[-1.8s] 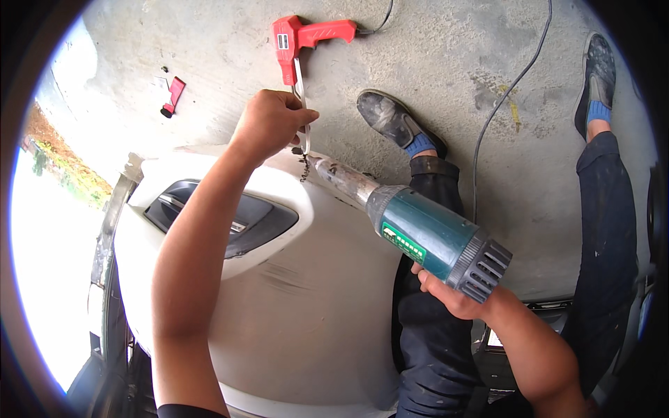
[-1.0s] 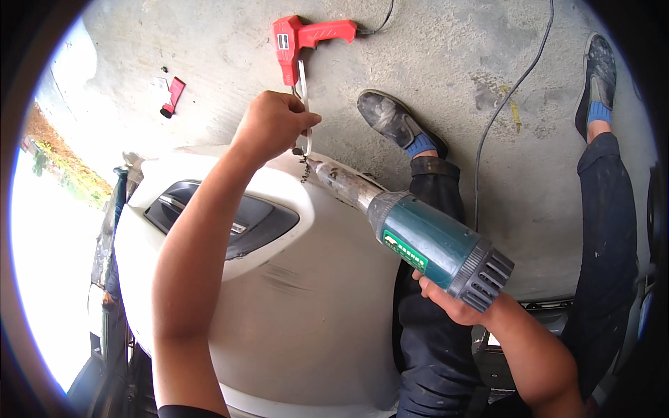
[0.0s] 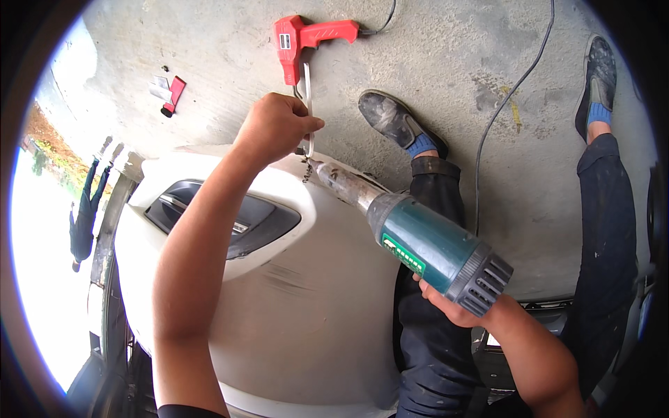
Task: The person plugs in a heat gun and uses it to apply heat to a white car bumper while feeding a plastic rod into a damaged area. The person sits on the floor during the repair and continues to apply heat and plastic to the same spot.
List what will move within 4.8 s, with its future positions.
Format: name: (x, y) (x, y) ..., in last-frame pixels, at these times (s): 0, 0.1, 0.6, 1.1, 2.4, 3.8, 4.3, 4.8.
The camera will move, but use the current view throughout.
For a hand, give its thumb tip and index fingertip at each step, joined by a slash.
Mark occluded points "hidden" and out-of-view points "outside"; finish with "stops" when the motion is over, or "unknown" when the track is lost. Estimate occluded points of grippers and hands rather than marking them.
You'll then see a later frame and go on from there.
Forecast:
teal heat gun: (416, 233) (416, 234) (416, 234) (416, 234) (420, 238) (408, 264) (414, 258) (409, 266)
left hand: (319, 124)/(307, 131) (319, 125)/(307, 131) (324, 116)/(314, 134) (318, 114)/(313, 120) (320, 110)/(311, 119) (325, 114)/(313, 125) stops
right hand: (426, 295)/(425, 290) (425, 298)/(422, 291) (426, 296)/(423, 289) (425, 295)/(423, 290) (428, 303)/(428, 294) (410, 322)/(402, 306) (425, 324)/(413, 311) (422, 328)/(407, 311)

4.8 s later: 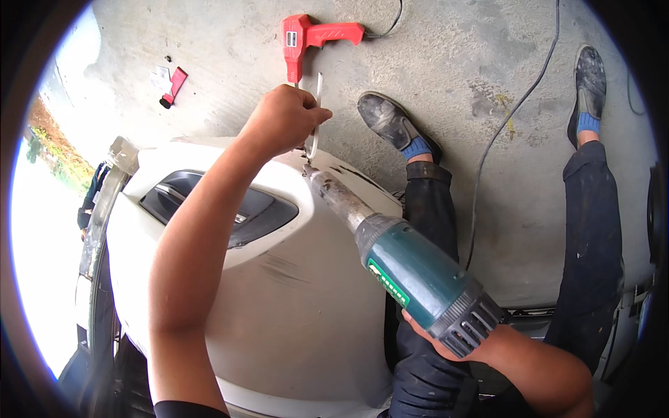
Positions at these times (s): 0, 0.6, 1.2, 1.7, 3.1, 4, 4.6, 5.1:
white plastic welding rod: (318, 117) (319, 119) (319, 120) (320, 122) (321, 125) stops
left hand: (327, 113)/(314, 127) (328, 116)/(315, 129) (329, 117)/(315, 130) (329, 122)/(313, 134) (328, 126)/(315, 135) (330, 131)/(316, 141) stops

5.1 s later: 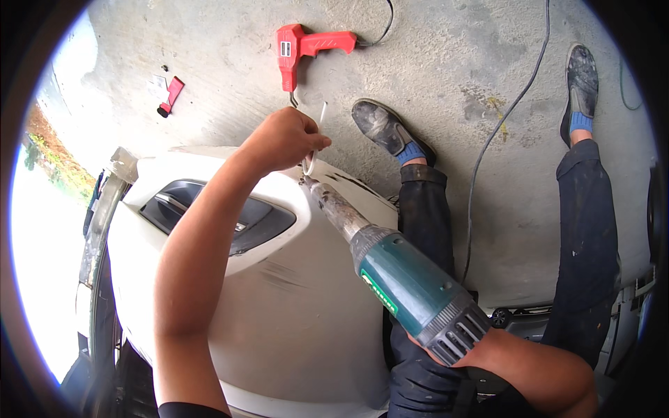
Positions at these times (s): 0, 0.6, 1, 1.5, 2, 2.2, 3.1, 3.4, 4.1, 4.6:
teal heat gun: (395, 271) (400, 270) (399, 271) (414, 263) (404, 268) (409, 261) (406, 273) stops
right hand: (417, 329)/(413, 315) (415, 340)/(411, 327) (415, 341)/(411, 330) (417, 329)/(412, 324) (420, 323)/(418, 323) (420, 321)/(419, 320) (418, 317)/(412, 303) stops

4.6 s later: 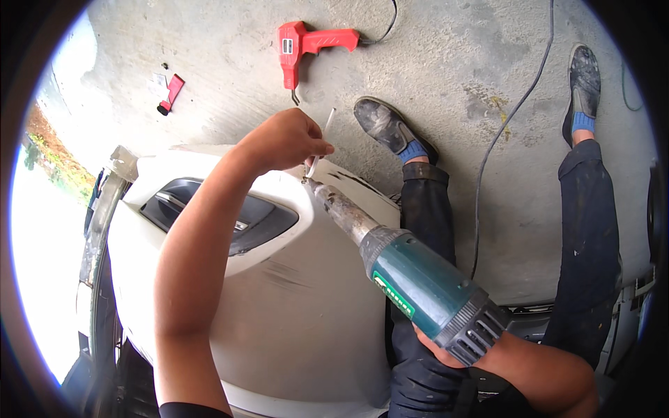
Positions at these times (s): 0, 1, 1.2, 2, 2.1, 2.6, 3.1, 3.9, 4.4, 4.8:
teal heat gun: (410, 270) (412, 272) (412, 273) (415, 273) (415, 273) (414, 274) (408, 275) (407, 277) (453, 256) (449, 224)
white plastic welding rod: (322, 143) (323, 147) (323, 147) (323, 149) (322, 149) (322, 149) (321, 150) (302, 138) hidden hidden
left hand: (328, 150)/(315, 156) (331, 154)/(316, 158) (329, 155)/(315, 158) (329, 159)/(314, 160) (328, 158)/(313, 159) (327, 159)/(312, 160) (327, 160)/(310, 162) (314, 130)/(297, 151) (351, 150)/(341, 150) (345, 143)/(337, 141)
right hand: (421, 318)/(412, 301) (416, 340)/(407, 321) (418, 338)/(407, 321) unknown

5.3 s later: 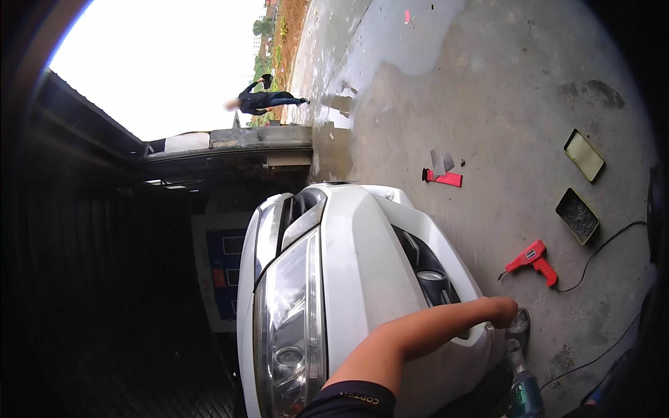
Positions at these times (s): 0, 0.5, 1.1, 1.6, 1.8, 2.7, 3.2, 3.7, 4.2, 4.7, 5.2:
teal heat gun: (525, 389) (524, 384) (511, 395) (514, 390) (513, 390) (508, 393) (505, 395) (517, 400) (571, 373) (613, 206) (623, 189)
left hand: (498, 324)/(497, 322) (500, 325)/(496, 320) (503, 319)/(494, 316) (503, 320)/(493, 318) (502, 322)/(493, 319) (503, 321)/(493, 316) (503, 320)/(493, 317) (501, 321)/(493, 315) (494, 312)/(496, 311) (501, 302)/(500, 302) (492, 292)/(491, 291)
right hand: outside (504, 416)/(499, 413) outside outside/(495, 410) outside/(493, 413) outside outside outside (557, 405)/(552, 414) (609, 264)/(607, 254) (616, 238)/(611, 223)

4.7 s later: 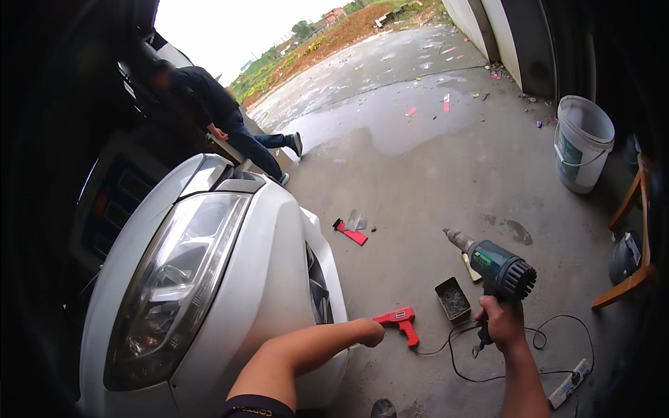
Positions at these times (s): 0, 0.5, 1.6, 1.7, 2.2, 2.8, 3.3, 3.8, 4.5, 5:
teal heat gun: (493, 265) (502, 239) (479, 240) (481, 240) (483, 235) (474, 243) (473, 250) (475, 253) (471, 256) (471, 257)
left hand: (366, 341)/(365, 342) (361, 329)/(359, 330) (374, 331)/(375, 323) (373, 331)/(375, 322) (373, 329)/(376, 321) (371, 327)/(372, 321) (366, 332)/(368, 329) stops
right hand: (483, 302)/(482, 299) (492, 268)/(490, 264) (481, 271)/(479, 266) (481, 271)/(479, 266) (483, 267)/(482, 262) (478, 274)/(476, 269) (475, 281)/(473, 276) (474, 283)/(473, 279) (473, 285)/(472, 282) (472, 287)/(471, 284)

